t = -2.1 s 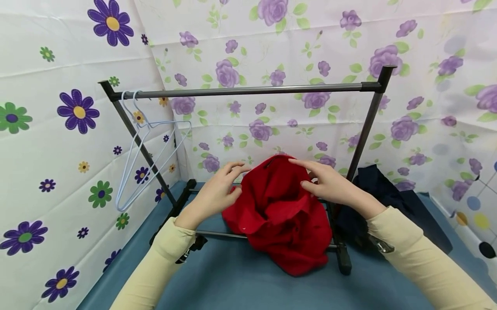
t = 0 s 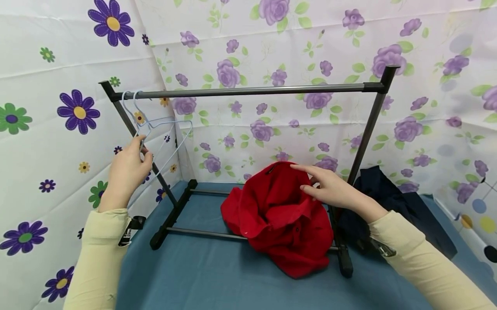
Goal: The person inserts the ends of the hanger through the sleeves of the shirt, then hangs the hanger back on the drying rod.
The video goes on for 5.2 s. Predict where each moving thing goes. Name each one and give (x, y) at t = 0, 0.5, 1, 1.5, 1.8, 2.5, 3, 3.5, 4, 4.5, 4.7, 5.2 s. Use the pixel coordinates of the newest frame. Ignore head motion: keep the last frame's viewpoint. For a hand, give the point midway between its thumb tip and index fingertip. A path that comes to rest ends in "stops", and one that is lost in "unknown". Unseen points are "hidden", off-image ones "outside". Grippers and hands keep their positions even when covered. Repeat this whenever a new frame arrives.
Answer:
light blue wire hanger: (155, 138) (158, 137) (179, 142) (199, 144) (202, 144) (199, 141) (197, 135) (193, 141) (200, 150) (205, 164) (210, 173) (224, 183)
left hand: (147, 143) (150, 142) (168, 144) (184, 146) (184, 154) (180, 153) (177, 151) (171, 158) (170, 166) (169, 180) (173, 184) (188, 192)

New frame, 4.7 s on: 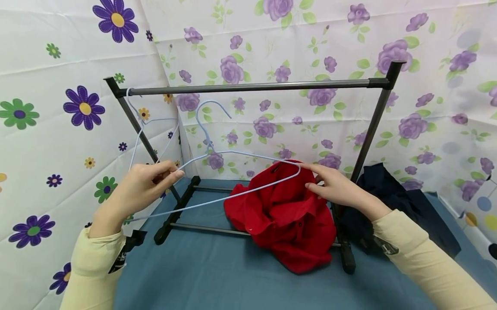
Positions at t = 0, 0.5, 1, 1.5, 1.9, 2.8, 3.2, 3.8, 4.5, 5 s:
light blue wire hanger: (214, 169) (227, 179) (233, 180) (246, 181) (255, 183) (268, 181) (266, 174) (262, 172) (253, 171) (250, 175)
red collared shirt: (283, 215) (283, 215) (283, 215) (283, 215) (283, 215) (285, 214) (288, 209) (291, 202) (286, 201) (284, 203)
left hand: (178, 180) (192, 188) (199, 189) (213, 189) (223, 191) (240, 192) (241, 187) (241, 185) (232, 182) (229, 186)
right hand: (297, 174) (297, 174) (296, 175) (294, 173) (290, 173) (282, 172) (272, 166) (278, 162) (321, 137) (319, 148)

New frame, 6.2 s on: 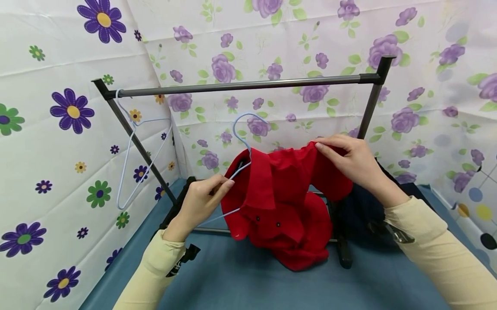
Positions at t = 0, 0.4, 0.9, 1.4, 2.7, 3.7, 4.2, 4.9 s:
light blue wire hanger: (252, 177) (262, 177) (272, 179) (283, 182) (300, 186) (312, 181) stops
red collared shirt: (283, 203) (285, 206) (288, 207) (290, 210) (292, 215) (294, 210) stops
left hand: (230, 186) (238, 187) (246, 189) (256, 191) (270, 193) (222, 174) (242, 192) (250, 196)
right hand: (312, 146) (307, 151) (308, 153) (300, 157) (296, 171) (307, 163) stops

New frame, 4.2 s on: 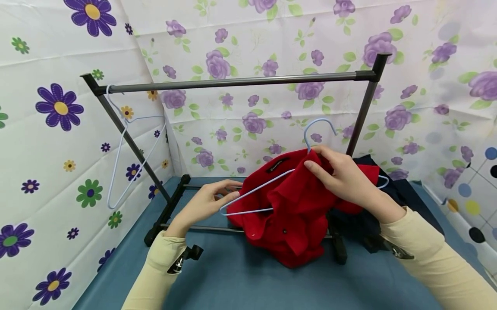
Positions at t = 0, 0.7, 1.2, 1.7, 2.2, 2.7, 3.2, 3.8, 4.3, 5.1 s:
light blue wire hanger: (308, 178) (309, 180) (313, 179) (315, 177) (318, 176) (319, 178) (326, 175) (336, 179) (334, 179) (332, 182)
left hand: (238, 190) (246, 194) (237, 190) (234, 191) (228, 188) (222, 176) (247, 183) (257, 200) (248, 184) (247, 192)
right hand: (303, 161) (304, 164) (307, 162) (311, 157) (314, 157) (315, 160) (322, 156) (333, 159) (332, 160) (329, 163)

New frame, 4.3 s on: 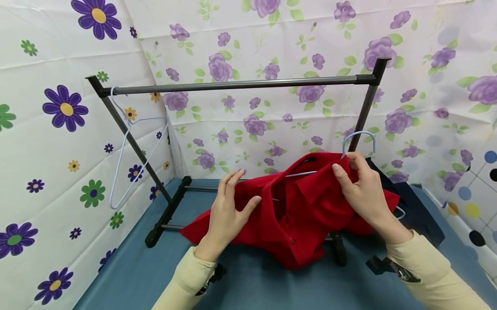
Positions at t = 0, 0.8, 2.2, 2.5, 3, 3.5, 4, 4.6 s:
light blue wire hanger: (335, 181) (333, 184) (340, 181) (329, 183) (319, 183) (317, 190) (323, 187) (318, 188)
left hand: (249, 185) (249, 193) (248, 190) (253, 186) (278, 183) (279, 192) (270, 190) (253, 191)
right hand: (332, 162) (330, 165) (338, 160) (325, 165) (315, 168) (309, 176) (317, 168) (312, 170)

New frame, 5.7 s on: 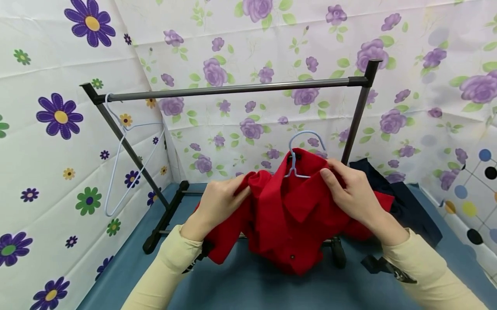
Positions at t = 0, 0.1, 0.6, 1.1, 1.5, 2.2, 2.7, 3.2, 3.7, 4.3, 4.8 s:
light blue wire hanger: (294, 187) (289, 185) (278, 182) (269, 179) (271, 178) (293, 170) (293, 171) (290, 174) (283, 182) (284, 185) (286, 181)
left hand: (248, 187) (244, 186) (235, 182) (228, 180) (228, 180) (197, 175) (195, 191) (205, 200) (219, 202) (220, 206) (211, 201)
right hand: (315, 169) (318, 171) (327, 175) (333, 186) (338, 188) (359, 183) (358, 183) (355, 186) (349, 190) (350, 192) (354, 184)

